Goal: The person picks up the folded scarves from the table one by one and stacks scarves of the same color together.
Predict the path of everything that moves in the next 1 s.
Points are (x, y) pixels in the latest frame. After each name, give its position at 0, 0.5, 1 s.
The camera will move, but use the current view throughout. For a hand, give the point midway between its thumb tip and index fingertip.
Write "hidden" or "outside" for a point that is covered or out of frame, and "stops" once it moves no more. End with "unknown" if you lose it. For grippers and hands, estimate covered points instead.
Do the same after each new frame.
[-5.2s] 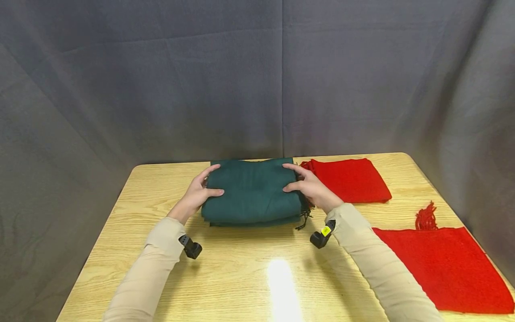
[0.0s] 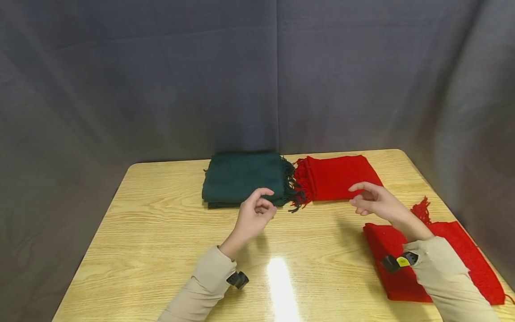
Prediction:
left hand: (275, 199) (298, 206) (320, 213)
right hand: (345, 195) (370, 203) (397, 213)

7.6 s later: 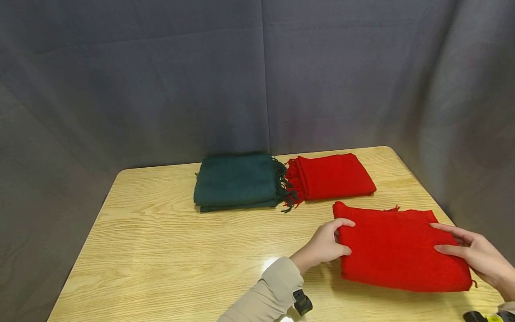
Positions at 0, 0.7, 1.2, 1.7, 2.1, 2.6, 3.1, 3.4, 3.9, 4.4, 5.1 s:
folded red scarf: (398, 248) (385, 248) (378, 247) (370, 246) (365, 249) (358, 249) (347, 249) (341, 249) (332, 251) (321, 253) (309, 261)
left hand: (349, 234) (337, 234) (330, 234) (324, 235) (320, 237) (314, 238) (303, 238) (297, 237) (289, 239) (281, 239) (271, 247)
right hand: (421, 230) (410, 230) (403, 228) (397, 228) (392, 229) (385, 229) (375, 229) (370, 229) (361, 232) (351, 235) (339, 241)

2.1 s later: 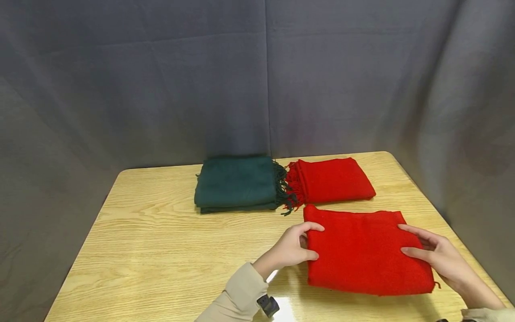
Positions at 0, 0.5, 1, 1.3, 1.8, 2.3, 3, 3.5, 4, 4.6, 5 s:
folded red scarf: (365, 251) (357, 251) (347, 251) (341, 251) (332, 253) (321, 255) (309, 263) (305, 263) stops
left hand: (319, 239) (313, 240) (303, 240) (296, 239) (289, 241) (281, 241) (270, 249) (267, 250) (264, 255) (262, 237) (268, 221)
right hand: (391, 232) (384, 232) (374, 232) (370, 232) (360, 235) (351, 238) (338, 244) (336, 245) (336, 247) (346, 241) (351, 231)

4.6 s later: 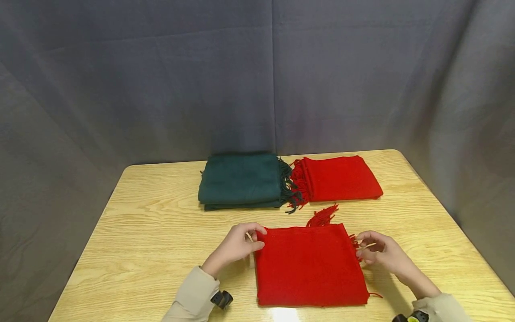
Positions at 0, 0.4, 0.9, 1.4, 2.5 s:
left hand: (265, 235) (272, 220) (281, 196) (290, 177) unknown
right hand: (352, 242) (357, 231) (359, 213) (364, 195) unknown

